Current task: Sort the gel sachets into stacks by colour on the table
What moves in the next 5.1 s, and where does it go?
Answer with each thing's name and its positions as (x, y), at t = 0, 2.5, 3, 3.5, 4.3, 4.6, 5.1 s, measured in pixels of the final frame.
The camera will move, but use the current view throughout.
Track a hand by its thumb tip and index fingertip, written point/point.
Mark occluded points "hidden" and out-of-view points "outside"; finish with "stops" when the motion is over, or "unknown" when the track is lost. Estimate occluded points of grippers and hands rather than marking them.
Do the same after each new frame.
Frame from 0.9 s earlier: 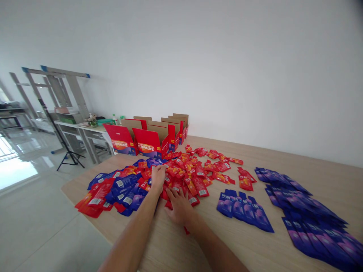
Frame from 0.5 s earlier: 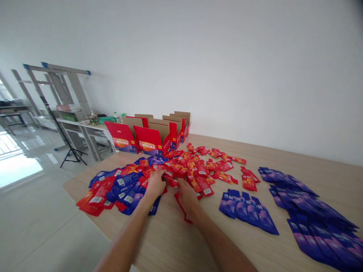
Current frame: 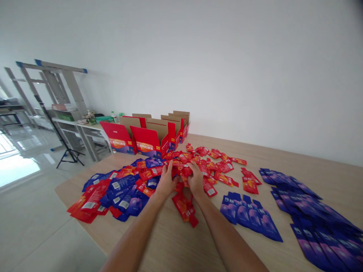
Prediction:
bunch of red gel sachets: (181, 171) (191, 170) stops
bunch of mostly blue gel sachets: (126, 196) (148, 191) (180, 201) (170, 199) (173, 203) stops
blue gel sachet: hidden hidden hidden hidden hidden (203, 212) (232, 213)
left hand: (176, 177)/(171, 161) (142, 187)/(142, 177) (177, 195)/(179, 179) (195, 203)/(198, 204) (197, 206)/(190, 195) (196, 206)/(193, 202) (230, 212)/(230, 209)
right hand: (189, 173)/(187, 163) (155, 205)/(157, 185) (178, 216)/(183, 193) (191, 227)/(190, 208) (215, 229)/(208, 217) (220, 232)/(212, 219) (239, 227)/(232, 221)

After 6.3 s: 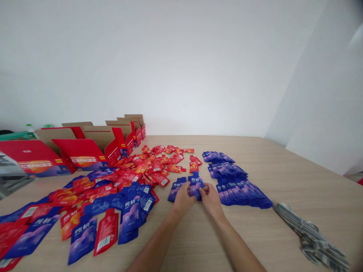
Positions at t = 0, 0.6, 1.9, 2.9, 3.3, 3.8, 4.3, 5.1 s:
blue gel sachet: hidden hidden (139, 197) (168, 187) (177, 185) (188, 185) (192, 187) (191, 188)
right hand: (201, 189)/(202, 185) (204, 202)/(202, 190) (197, 202)/(191, 188) (168, 196)/(168, 196) (178, 194)/(181, 185) (194, 197)/(191, 188) (199, 197)/(194, 190) (178, 221)/(175, 213)

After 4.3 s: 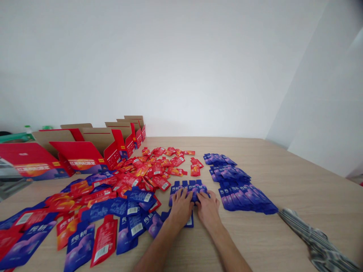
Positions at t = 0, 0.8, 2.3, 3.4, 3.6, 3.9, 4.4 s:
blue gel sachet: (188, 219) (176, 217) (182, 191) (183, 191) (184, 192) (183, 192) (182, 195)
blue gel sachet: (152, 223) (152, 223) (152, 223) (152, 223) (152, 223) (152, 223) (158, 228)
left hand: (191, 203)/(193, 191) (171, 198)/(177, 192) (181, 199)/(177, 189) (182, 203)/(181, 192) (181, 205)/(183, 193) (181, 205)/(183, 193) (158, 212)/(165, 205)
right hand: (201, 202)/(196, 194) (180, 229)/(176, 219) (187, 199)/(186, 198) (190, 201)/(186, 197) (191, 204)/(186, 195) (190, 204)/(186, 195) (168, 223)/(164, 217)

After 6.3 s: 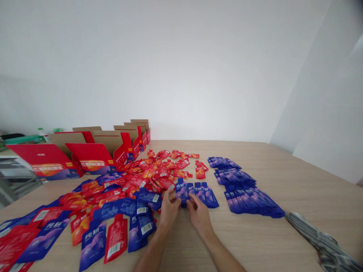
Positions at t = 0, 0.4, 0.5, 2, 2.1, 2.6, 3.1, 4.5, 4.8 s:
blue gel sachet: (150, 198) (150, 198) (150, 198) (151, 199) (151, 200) (156, 200) (179, 195) (189, 218) (188, 199)
left hand: (181, 198)/(175, 190) (176, 199)/(179, 194) (178, 199)/(181, 193) (163, 207)/(166, 199) (164, 207)/(168, 199) (167, 196)/(170, 190) unknown
right hand: (189, 201)/(188, 195) (194, 205)/(189, 197) (193, 206)/(188, 197) (190, 209)/(182, 202) (190, 209)/(183, 202) (189, 208)/(182, 202) (192, 199)/(191, 194) (193, 197)/(195, 208) (194, 199)/(194, 194)

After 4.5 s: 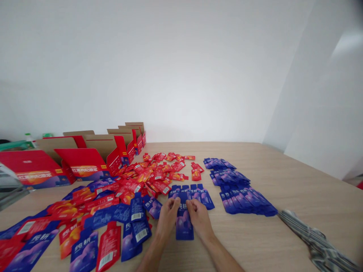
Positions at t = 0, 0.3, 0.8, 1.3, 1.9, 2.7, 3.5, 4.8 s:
blue gel sachet: (184, 221) (183, 202) (180, 194) (181, 194) (180, 195) (182, 195) hidden hidden
blue gel sachet: (153, 207) (153, 207) (153, 207) (153, 207) (153, 207) (151, 205) (179, 193) (189, 195)
left hand: (181, 201)/(180, 207) (181, 202)/(179, 201) (178, 197)/(176, 193) (175, 204)/(176, 195) (177, 207)/(179, 199) (161, 214)/(166, 205) (177, 217)/(177, 192) (186, 202)/(191, 196)
right hand: (188, 200)/(190, 211) (189, 201)/(189, 196) (186, 205)/(186, 192) (186, 202)/(182, 197) (184, 206)/(180, 201) (185, 208)/(178, 204) (186, 200)/(182, 197) (199, 201)/(193, 199)

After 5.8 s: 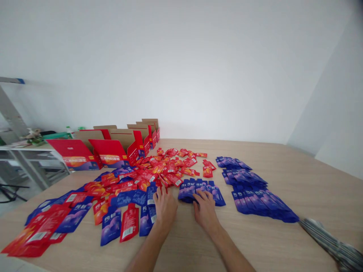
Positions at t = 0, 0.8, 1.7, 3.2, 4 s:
blue gel sachet: (151, 196) (152, 194) (190, 198) (210, 189) (209, 190)
left hand: (170, 197)/(171, 190) (158, 199)/(160, 198) (184, 206)/(186, 199) (212, 194)/(211, 187) (209, 199)/(208, 191)
right hand: (197, 203)/(192, 195) (190, 206)/(183, 201) (203, 190)/(201, 196) (220, 199)/(214, 189) (217, 200)/(213, 191)

